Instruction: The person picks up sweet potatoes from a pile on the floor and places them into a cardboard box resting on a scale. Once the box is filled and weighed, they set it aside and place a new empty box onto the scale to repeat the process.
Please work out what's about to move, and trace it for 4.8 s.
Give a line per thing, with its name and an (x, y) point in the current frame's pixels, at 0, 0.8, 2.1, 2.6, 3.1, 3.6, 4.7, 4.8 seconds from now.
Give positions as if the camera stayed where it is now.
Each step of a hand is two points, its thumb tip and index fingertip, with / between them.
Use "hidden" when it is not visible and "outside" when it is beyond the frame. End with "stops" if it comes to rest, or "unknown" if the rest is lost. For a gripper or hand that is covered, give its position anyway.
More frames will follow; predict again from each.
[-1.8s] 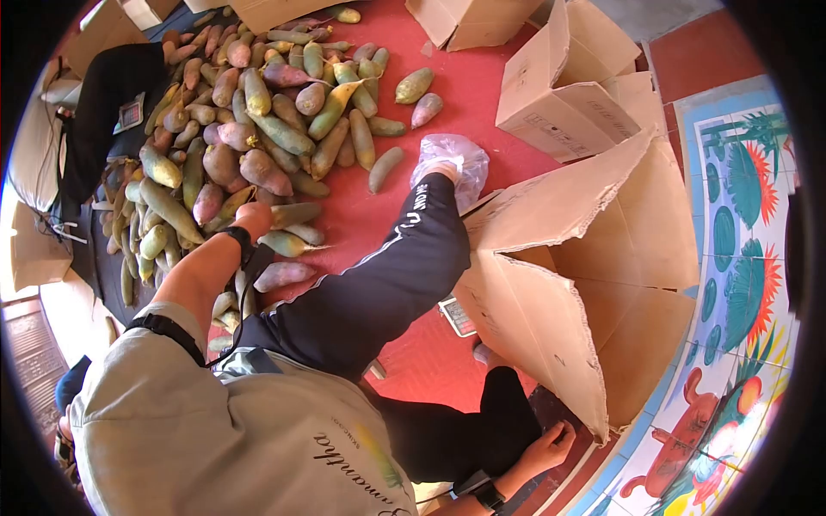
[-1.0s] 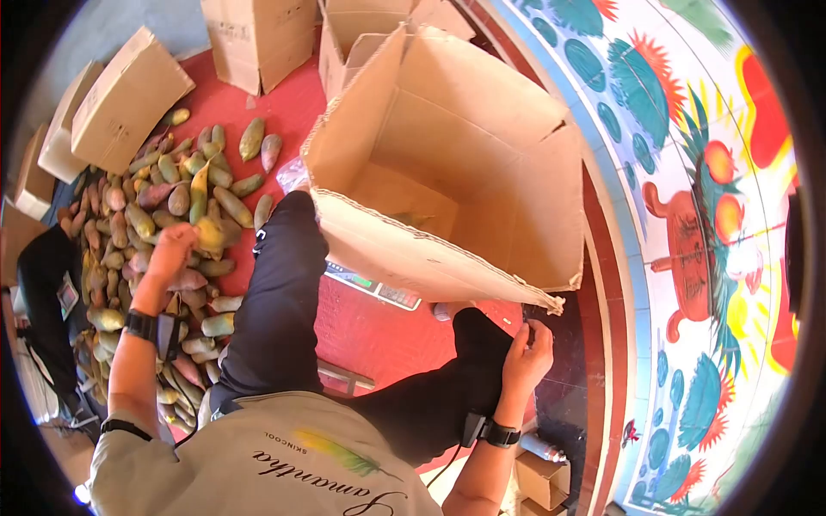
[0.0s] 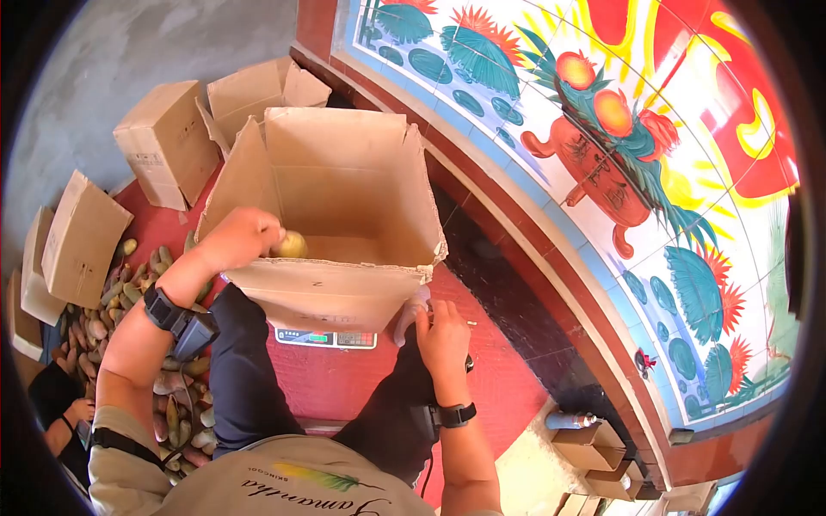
left hand: (277, 229)/(271, 244) (276, 215)/(267, 217) (272, 253)/(262, 241) (281, 271)/(282, 250) (186, 289)/(184, 268) (217, 403)/(216, 406) (162, 426)/(151, 422) (161, 417)/(150, 414)
right hand: (422, 309)/(432, 307) (408, 303)/(421, 302) (396, 300)/(418, 274) (410, 304)/(424, 279) (435, 310)/(442, 291) (438, 313)/(442, 303) stops

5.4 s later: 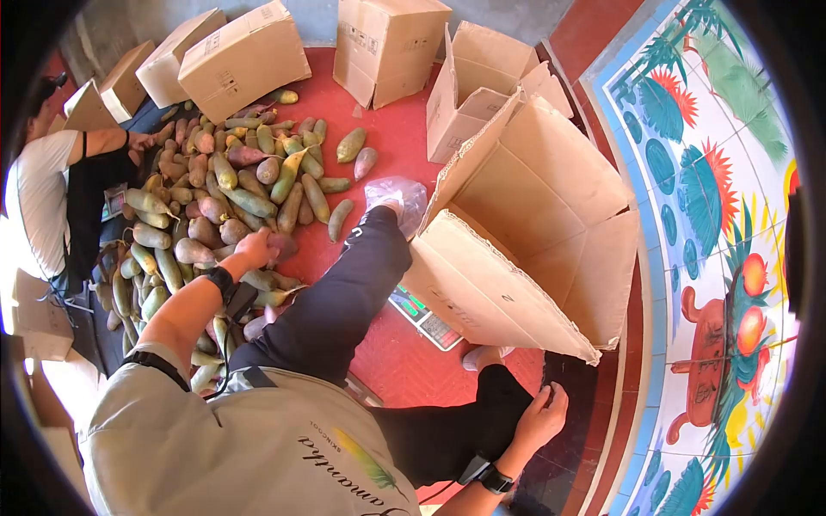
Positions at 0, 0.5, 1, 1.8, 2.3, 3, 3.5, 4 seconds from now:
purple sweet potato: (279, 245) (264, 274) (386, 120) hidden hidden hidden hidden hidden
left hand: (276, 254)/(268, 233) (263, 282)/(257, 264) (358, 160)/(356, 100) (508, 219)/(510, 213) (493, 254)/(506, 225) (322, 246)/(334, 231) (323, 310)/(336, 304) (338, 307)/(340, 308)
right hand: (550, 387)/(556, 384) (550, 386)/(555, 383) (547, 379)/(558, 371) (542, 353)/(555, 351) (549, 344)/(561, 341) (552, 363)/(566, 357) (557, 391)/(567, 390) (555, 388)/(563, 388)

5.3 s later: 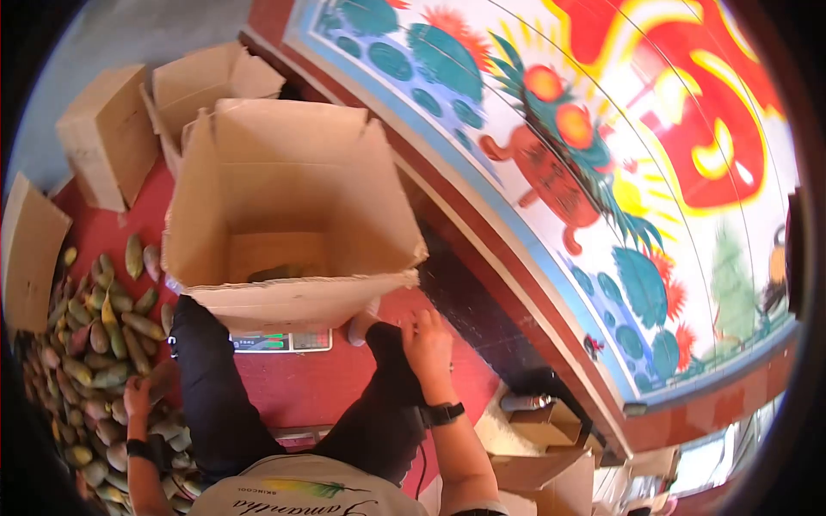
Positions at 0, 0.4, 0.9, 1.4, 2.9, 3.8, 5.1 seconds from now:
long brown sweet potato: (160, 381) (90, 257) (217, 231) hidden hidden hidden hidden
left hand: (145, 381)/(137, 376) (78, 315)/(59, 284) (201, 245)/(202, 203) (215, 239)/(209, 229) (174, 451)/(166, 441) (145, 459)/(140, 454) (150, 448)/(137, 431)

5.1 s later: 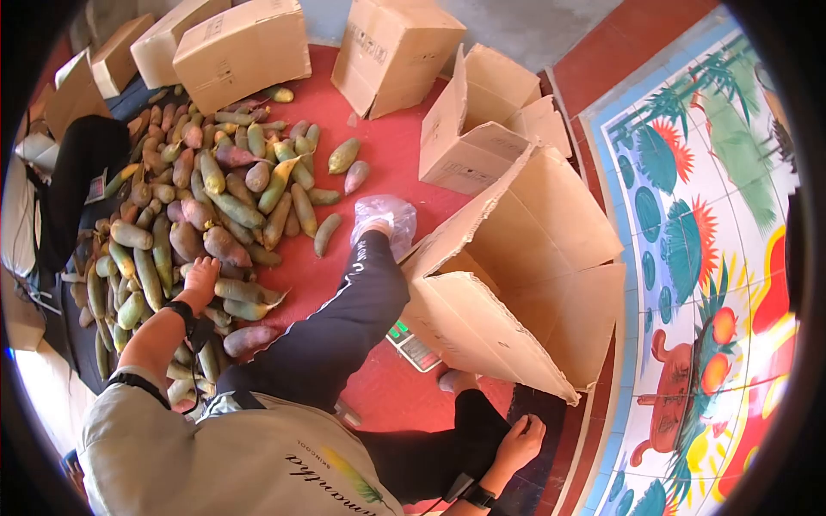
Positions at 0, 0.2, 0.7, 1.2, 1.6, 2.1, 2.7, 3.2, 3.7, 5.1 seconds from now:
olive-green sweet potato: (222, 270) (221, 242) (358, 141) (480, 253) (473, 271) (465, 291) hidden hidden hidden hidden
reddish-brown tapered sweet potato: hidden hidden hidden hidden hidden hidden hidden (327, 316) (316, 303) (274, 276)
left hand: (209, 286)/(215, 265) (220, 263)/(218, 240) (339, 160)/(338, 115) (515, 287)/(536, 269) (482, 295)/(517, 286) (300, 273)/(310, 261) (314, 317)/(333, 297) (341, 327)/(344, 309) (317, 312)/(314, 288) (231, 196)/(235, 223)

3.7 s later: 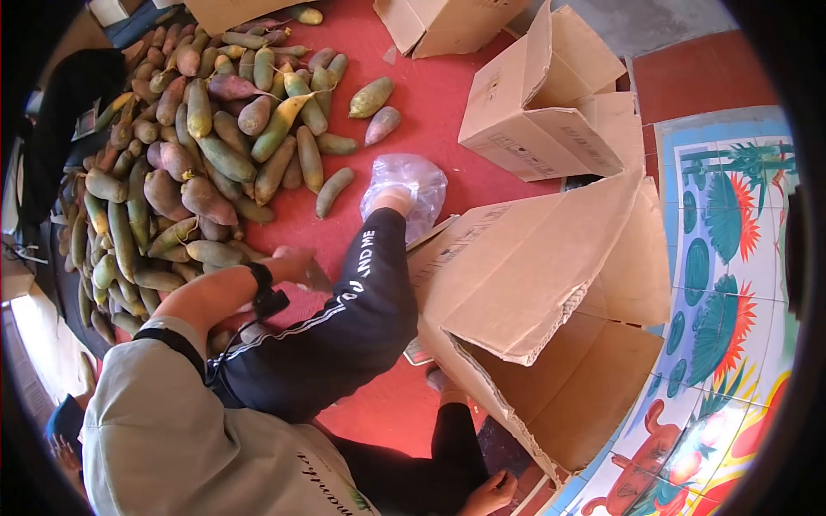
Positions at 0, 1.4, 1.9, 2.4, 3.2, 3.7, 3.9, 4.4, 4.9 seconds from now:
reddish-brown tapered sweet potato: (310, 271) (263, 237) stops
oblong yellow-green sweet potato: (214, 253) (214, 253) (214, 253) (214, 253) (214, 253) (214, 253) (220, 255) (554, 132) (525, 379)
left hand: (307, 289)/(308, 258) (197, 159)/(205, 192) (199, 157)/(175, 114) (205, 143)/(152, 87) (195, 252)/(192, 243) (193, 269)/(187, 264) (209, 257)/(203, 262) (458, 209)/(356, 275) (560, 399)/(562, 391)

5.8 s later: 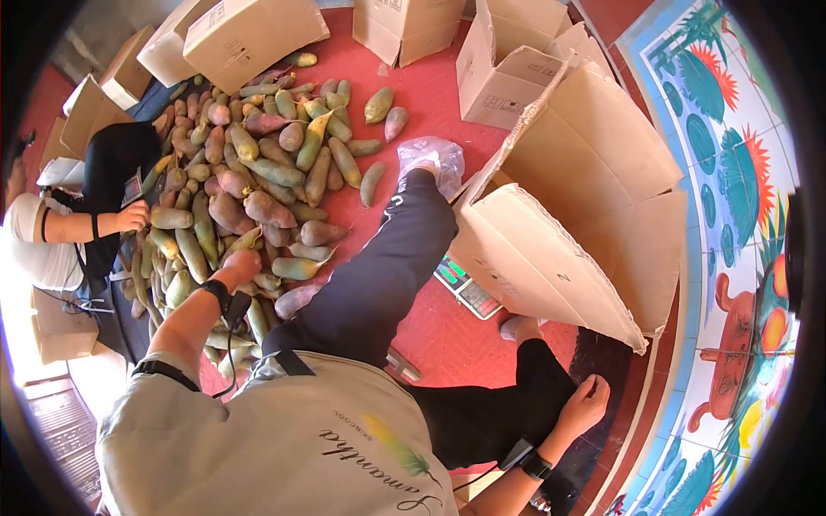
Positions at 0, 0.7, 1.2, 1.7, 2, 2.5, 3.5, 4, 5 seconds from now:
green sweet potato with pointed yellow tip: (297, 267) (297, 267) (297, 267) (288, 265) (284, 267) (279, 244) (610, 236) hidden hidden
left hand: (260, 262)/(257, 259) (258, 259)/(254, 241) (325, 287)/(330, 262) (322, 275)/(321, 272) (286, 260)/(286, 259) (271, 203)/(279, 208) (635, 171)/(634, 183) (588, 199)/(601, 199) (285, 287)/(288, 283)

